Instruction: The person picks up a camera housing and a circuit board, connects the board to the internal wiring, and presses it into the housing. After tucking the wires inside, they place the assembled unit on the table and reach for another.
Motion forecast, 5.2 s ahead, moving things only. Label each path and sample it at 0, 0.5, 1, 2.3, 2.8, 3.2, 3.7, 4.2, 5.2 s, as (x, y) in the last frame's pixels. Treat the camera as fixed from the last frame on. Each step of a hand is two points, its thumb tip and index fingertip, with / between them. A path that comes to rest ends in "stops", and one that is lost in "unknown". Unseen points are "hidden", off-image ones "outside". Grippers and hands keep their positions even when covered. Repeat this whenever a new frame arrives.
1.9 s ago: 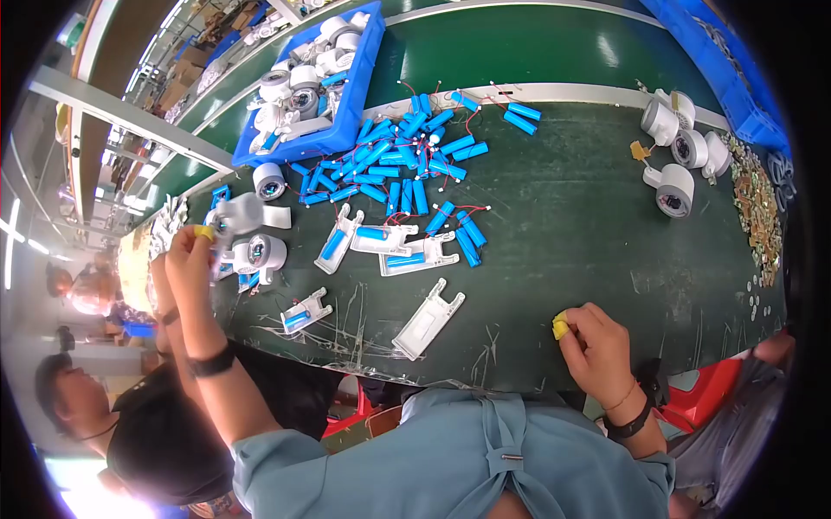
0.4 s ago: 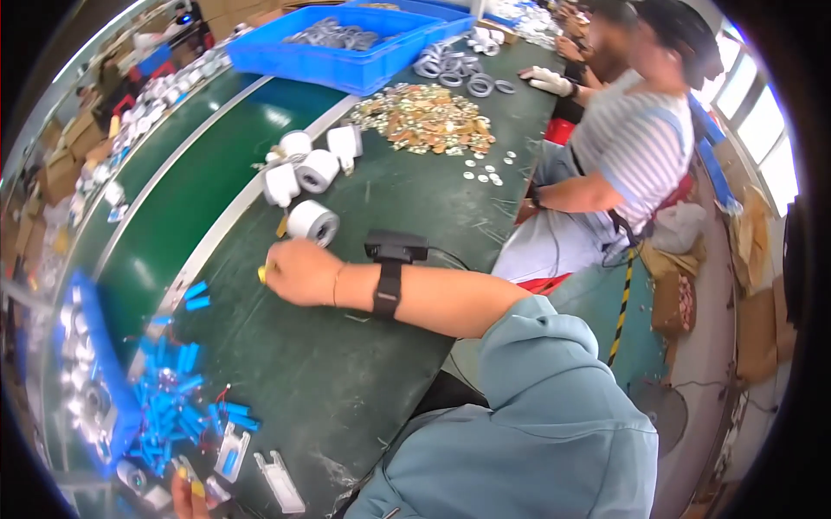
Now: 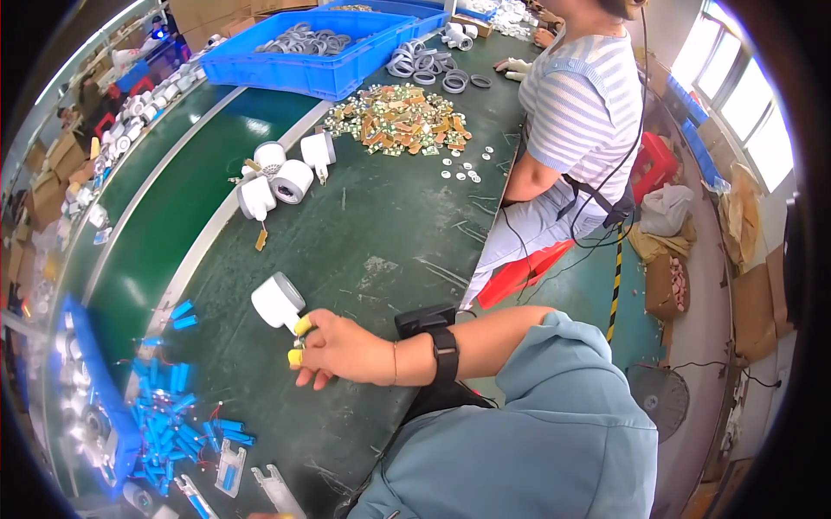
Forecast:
white camera housing with wired circuit board: (278, 300) (268, 369) (265, 366) (277, 375) (284, 383) (282, 375) (279, 376) (282, 378) (290, 396)
white plastic shell with blue battery: (252, 495) (345, 476) (315, 446) (326, 463) (326, 475) (318, 454) (318, 456) (333, 468) (341, 470)
left hand: outside (313, 473)/(314, 456) (316, 449)/(302, 437) (317, 451)/(309, 437) (314, 449)/(313, 445) (323, 447)/(314, 436) (321, 446)/(314, 437) (325, 445)/(307, 431) (329, 452)/(323, 440)
right hand: (295, 354)/(299, 337) (311, 425)/(309, 427) (319, 418)/(322, 432) (337, 430)/(332, 436) (339, 431)/(325, 432) (335, 427)/(324, 423) (331, 430)/(317, 422) (334, 444)/(333, 432) (346, 390)/(338, 388)

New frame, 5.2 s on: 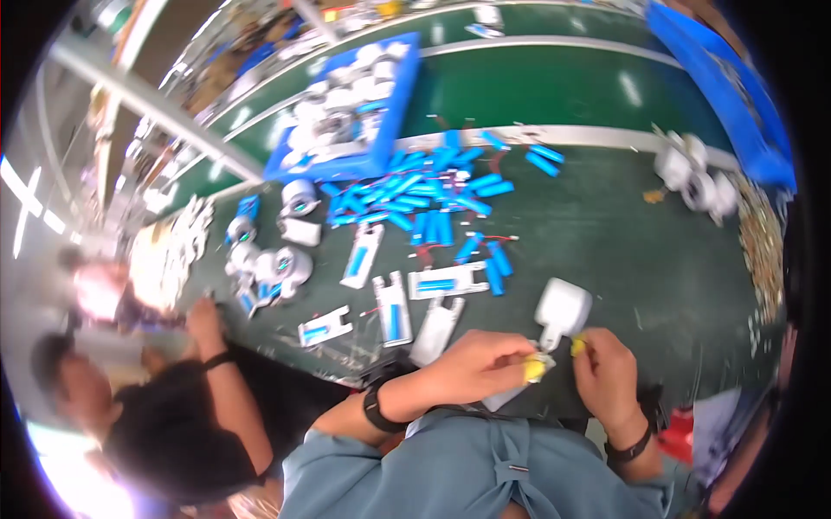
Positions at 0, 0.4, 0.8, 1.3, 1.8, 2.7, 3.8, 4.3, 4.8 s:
white camera housing with wired circuit board: (564, 306) (434, 287) (321, 247) (254, 223) hidden hidden hidden hidden hidden
white camera housing with wired circuit board: (673, 166) (673, 166) (673, 166) (673, 166) (673, 166) (613, 244) (586, 287) (598, 282) (587, 280)
white plastic shell with blue battery: (509, 388) (384, 323) (251, 230) hidden hidden hidden hidden hidden hidden
white plastic shell with blue battery: (361, 256) (361, 256) (361, 256) (362, 255) (344, 263) (528, 371) (519, 367) (539, 351) (534, 359)
left hand: (528, 371)/(534, 358) (344, 274)/(369, 266) (235, 207)/(241, 215) (350, 235)/(344, 233) (319, 252)/(324, 243) (505, 347)/(508, 339) (488, 333)/(492, 325) (508, 342)/(513, 328) (523, 353)/(532, 337)
right hand: (584, 351)/(584, 343) (585, 345)/(584, 338) (585, 345)/(583, 338) (584, 350)/(583, 342) (652, 213)/(648, 209) (597, 268)/(573, 279) (530, 344)/(533, 344) (543, 353)/(543, 346) (552, 365)/(541, 353)

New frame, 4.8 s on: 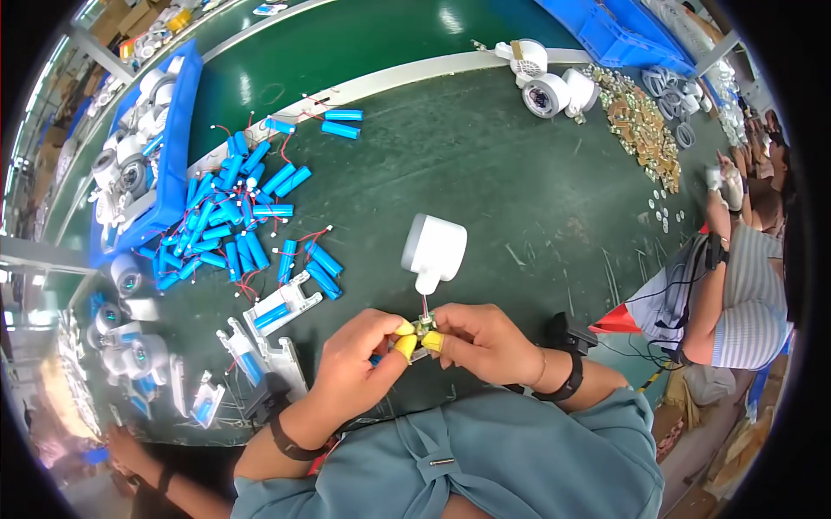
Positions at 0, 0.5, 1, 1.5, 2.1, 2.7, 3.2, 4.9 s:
white camera housing with wired circuit board: (435, 248) (434, 251) (433, 257) (432, 261) (432, 259) (434, 267) (436, 263) (98, 299)
white plastic shell with blue battery: (413, 350) (416, 351) (417, 352) (416, 354) (400, 379) (408, 369) (381, 370) hidden
left hand: (400, 344)/(401, 325) (398, 340)/(403, 324) (399, 342)/(402, 329) (400, 341)/(404, 331) (402, 348)/(410, 330) (412, 348)/(411, 330) (392, 346)/(391, 329) (75, 323)/(78, 320)
right hand: (439, 342)/(421, 335) (438, 340)/(428, 334) (436, 343)/(426, 331) (431, 340)/(429, 331) (435, 335)/(432, 325) (422, 354)/(433, 346) (421, 358)/(428, 347) (476, 305)/(460, 284)

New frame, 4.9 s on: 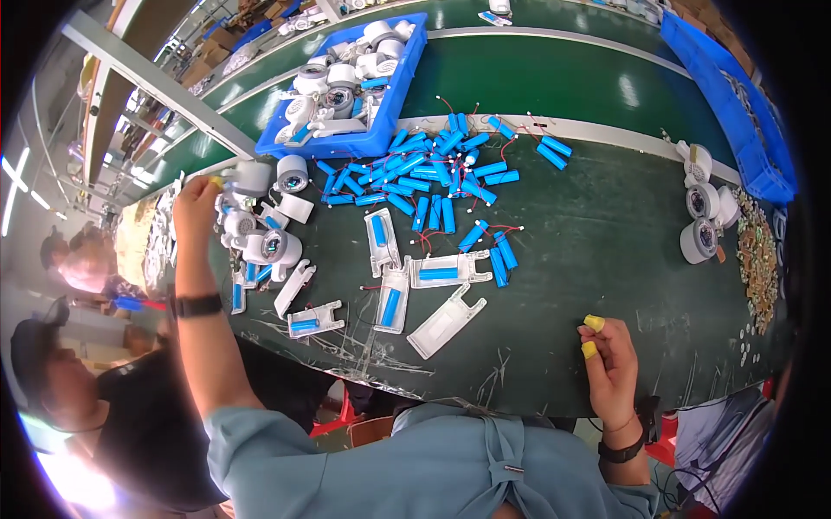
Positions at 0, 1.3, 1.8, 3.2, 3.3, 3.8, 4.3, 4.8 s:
white camera housing with wired circuit board: (700, 240) (700, 240) (685, 232) (587, 287) stops
white plastic shell with blue battery: (379, 235) (368, 253) (505, 376) (532, 374) stops
left hand: (214, 185)/(215, 185) (357, 254)/(364, 243) (495, 364)/(505, 354) (528, 358)/(539, 346) (529, 358)/(539, 346) (528, 356)/(538, 345) (521, 354)/(535, 343) (528, 356)/(540, 348)
right hand: (592, 348)/(591, 324) (713, 287)/(722, 262) (690, 280)/(690, 275) (563, 364)/(548, 362) (562, 365)/(547, 363) (551, 368)/(547, 366) (548, 363)/(557, 358) (548, 363)/(557, 355)

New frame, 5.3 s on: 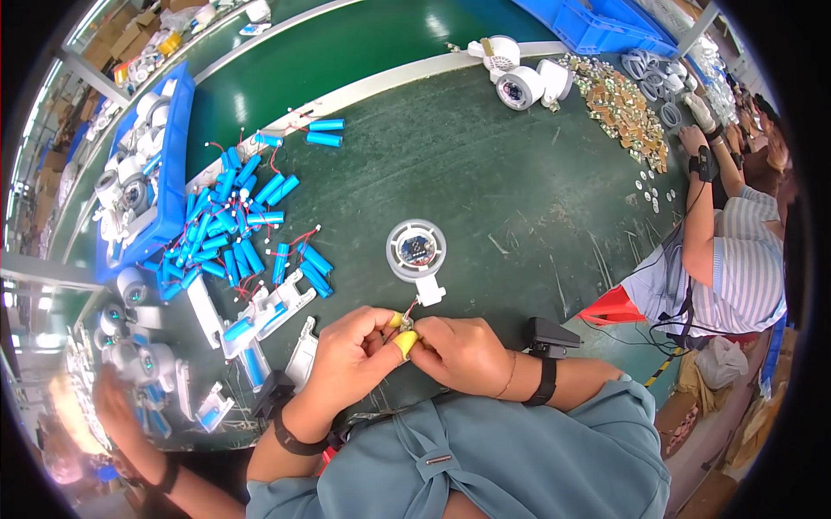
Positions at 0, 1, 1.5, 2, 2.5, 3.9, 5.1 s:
white camera housing with wired circuit board: (415, 249) (413, 254) (415, 255) (415, 254) (409, 259) (403, 279) (254, 134)
white plastic shell with blue battery: hidden hidden (404, 365) (405, 365) (403, 364) (411, 395) (216, 132)
left hand: (402, 340)/(400, 326) (397, 342)/(397, 330) (404, 344)/(400, 332) (408, 346)/(401, 332) (401, 341)/(397, 329) (409, 376)/(418, 352) (217, 109)/(221, 119)
right hand: (414, 345)/(427, 339) (420, 359)/(429, 348) (458, 289)/(460, 246) (424, 291)/(434, 221) (416, 291)/(421, 227) (413, 318)/(408, 242) (402, 260)/(395, 253)

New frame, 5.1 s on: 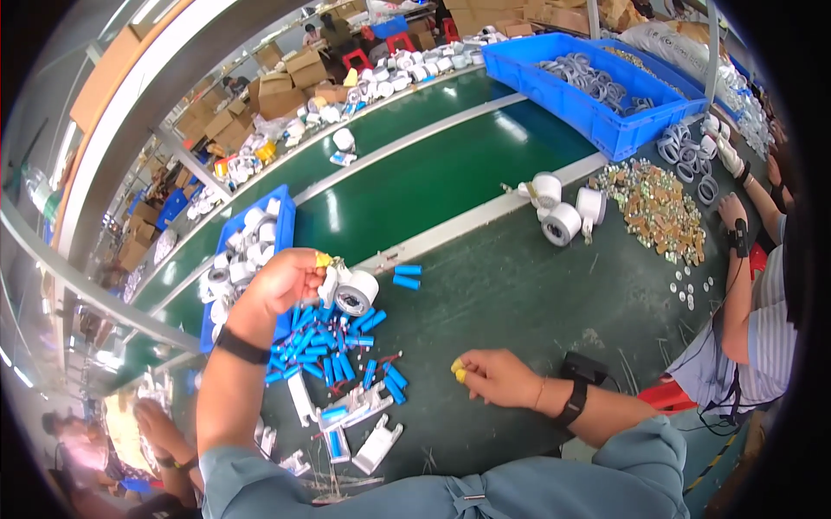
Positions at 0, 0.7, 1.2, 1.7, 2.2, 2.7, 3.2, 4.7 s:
white camera housing with wired circuit board: (355, 293) (380, 116) hidden hidden hidden hidden hidden hidden
white camera housing with wired circuit board: (591, 206) (591, 206) (591, 206) (592, 198) (554, 296) (459, 363) stops
white plastic shell with blue battery: (327, 288) (396, 124) (396, 124) hidden hidden hidden hidden hidden
left hand: (322, 256)/(326, 264) (354, 203)/(360, 199) (304, 401)/(313, 395) (325, 441)/(335, 430) (361, 429)/(365, 415) (374, 421)/(373, 404) (375, 359)/(377, 348) (327, 419)/(326, 409)
right hand: (461, 380)/(457, 374) (462, 385)/(457, 376) (593, 229)/(597, 216) (586, 226)/(583, 233) (540, 323)/(532, 325) (478, 416)/(465, 413) (473, 427)/(462, 421) (470, 430)/(462, 429)

